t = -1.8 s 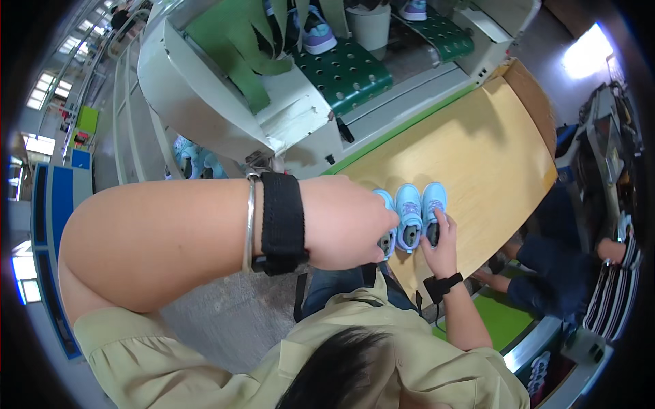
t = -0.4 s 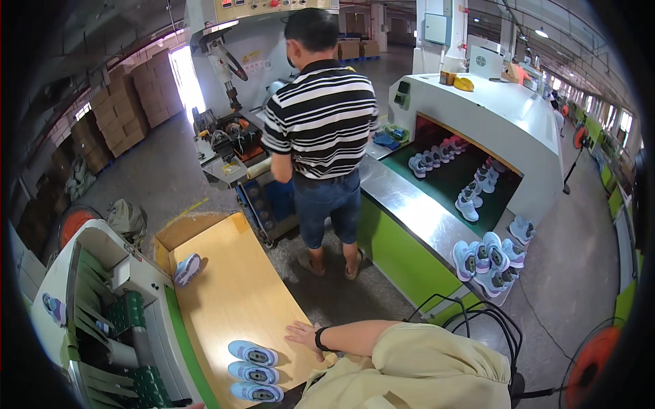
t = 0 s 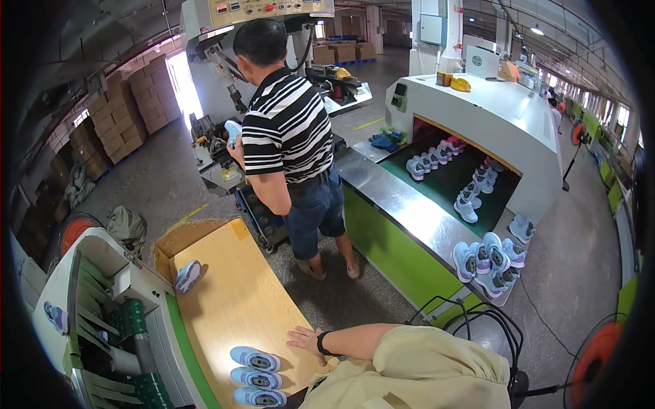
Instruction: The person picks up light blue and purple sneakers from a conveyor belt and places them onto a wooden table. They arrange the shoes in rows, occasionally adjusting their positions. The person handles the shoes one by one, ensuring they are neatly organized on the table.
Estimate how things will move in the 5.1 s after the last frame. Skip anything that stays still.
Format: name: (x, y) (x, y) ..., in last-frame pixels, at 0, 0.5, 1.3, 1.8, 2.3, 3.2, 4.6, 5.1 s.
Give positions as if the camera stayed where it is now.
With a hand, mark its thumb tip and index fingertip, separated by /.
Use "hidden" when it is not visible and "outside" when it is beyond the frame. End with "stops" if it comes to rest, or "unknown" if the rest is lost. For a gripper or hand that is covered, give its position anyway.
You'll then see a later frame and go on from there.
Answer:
light blue and purple sneaker: (187, 276) (187, 276) (187, 276) (187, 276) (187, 276) (187, 276) (189, 277) (258, 295)
right hand: (326, 365)/(286, 342) (327, 365)/(286, 342) (326, 364)/(286, 342) (328, 365)/(288, 342) (331, 360)/(293, 336) (225, 299)/(228, 284) (210, 279)/(210, 266) (290, 285)/(283, 277)

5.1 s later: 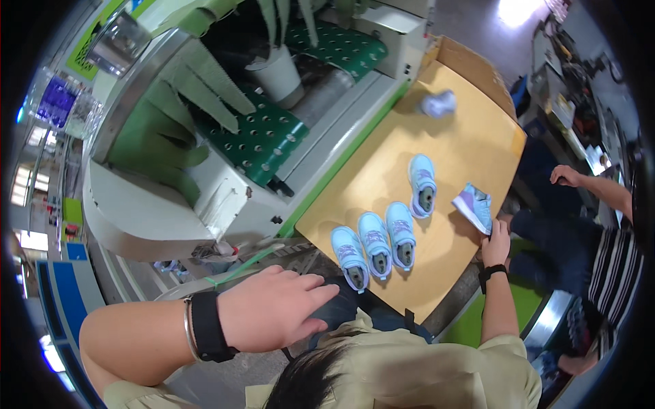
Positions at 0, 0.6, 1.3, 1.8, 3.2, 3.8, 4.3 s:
light blue and purple sneaker: (473, 208) (463, 222) (246, 131) (211, 111) stops
light blue and purple sneaker: (422, 185) (422, 185) (422, 185) (427, 185) (300, 35) stops
light blue and purple sneaker: (438, 103) (438, 103) (438, 103) (438, 103) (426, 92) (421, 166) (418, 196)
right hand: (485, 232)/(492, 222) (445, 219)/(475, 219) (258, 156)/(264, 112) (424, 193)/(443, 166) (425, 118)/(422, 98) (427, 187)/(436, 170) (422, 214)/(433, 199)

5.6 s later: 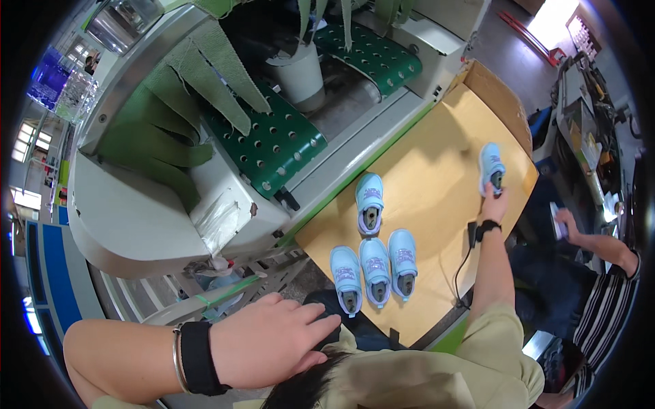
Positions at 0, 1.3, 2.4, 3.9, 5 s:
light blue and purple sneaker: (402, 264) hidden (355, 35) (325, 56) hidden
light blue and purple sneaker: (491, 169) (224, 159) (204, 142) stops
light blue and purple sneaker: (558, 220) (558, 220) (558, 220) (443, 225) (241, 118)
left hand: (318, 361)/(330, 321) (319, 351)/(328, 321) (322, 361)/(326, 333) (316, 360)/(330, 327) (315, 365)/(326, 335)
right hand: (488, 183)/(497, 187) (282, 171)/(290, 114) (394, 65)/(408, 30) (433, 236)/(456, 222) (374, 292)/(396, 264)

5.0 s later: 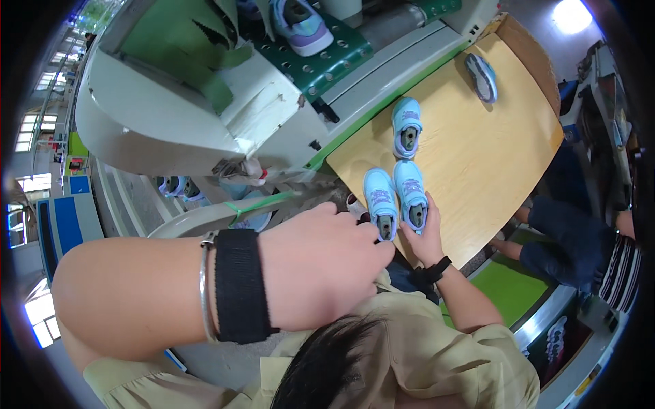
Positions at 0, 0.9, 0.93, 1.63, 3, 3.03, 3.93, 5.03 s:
light blue and purple sneaker: (411, 194) outside outside outside hidden hidden hidden hidden
light blue and purple sneaker: (481, 77) (481, 77) (480, 67) (473, 72) (458, 199) (457, 199) (423, 131) (423, 131)
light blue and purple sneaker: hidden hidden hidden (512, 101) (512, 101) (512, 101) (512, 101) (498, 106)
left hand: (361, 290)/(373, 252) (370, 301)/(384, 256) (371, 301)/(385, 257) (361, 293)/(375, 250) (358, 284)/(376, 237) (358, 284)/(376, 237) (364, 286)/(379, 244) (364, 294)/(375, 246)
right hand: (404, 224)/(427, 195) (470, 48)/(490, 44) (480, 64)/(501, 64) (477, 141)/(484, 136) (443, 234)/(466, 211) (441, 232)/(468, 210) (403, 227)/(416, 192) (496, 129)/(503, 127)

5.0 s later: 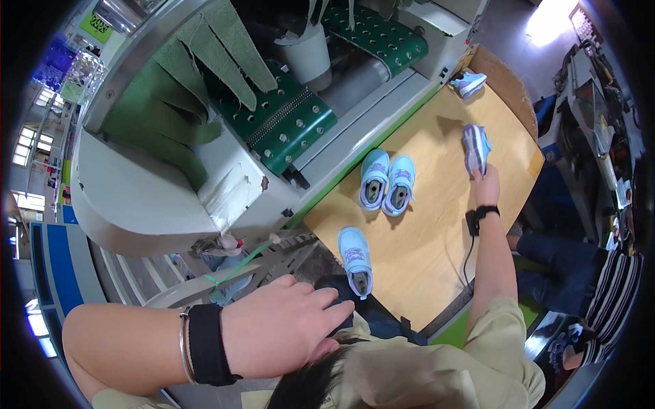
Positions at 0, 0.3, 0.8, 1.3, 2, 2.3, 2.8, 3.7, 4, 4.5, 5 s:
light blue and purple sneaker: (475, 149) (454, 207) (455, 214) (455, 214) (455, 214) (455, 214) (426, 195) (421, 192) stops
light blue and purple sneaker: (469, 84) (469, 84) (469, 84) (470, 82) (487, 190) (479, 217) (449, 201) (442, 196) stops
left hand: (331, 349)/(342, 308) (326, 344)/(342, 304) (329, 347)/(342, 306) (349, 341)/(360, 299) (347, 343)/(352, 303) (334, 332)/(343, 289) (336, 336)/(348, 293) (304, 307)/(325, 276) (305, 301)/(329, 269) (312, 303)/(335, 268) (308, 302)/(327, 272)
right hand: (476, 170)/(483, 167) (470, 216)/(468, 199) (485, 173)/(486, 163) (460, 94)/(457, 77) (494, 201)/(501, 194) (471, 230)/(486, 216) (436, 217)/(456, 196) (398, 304)/(420, 260) stops

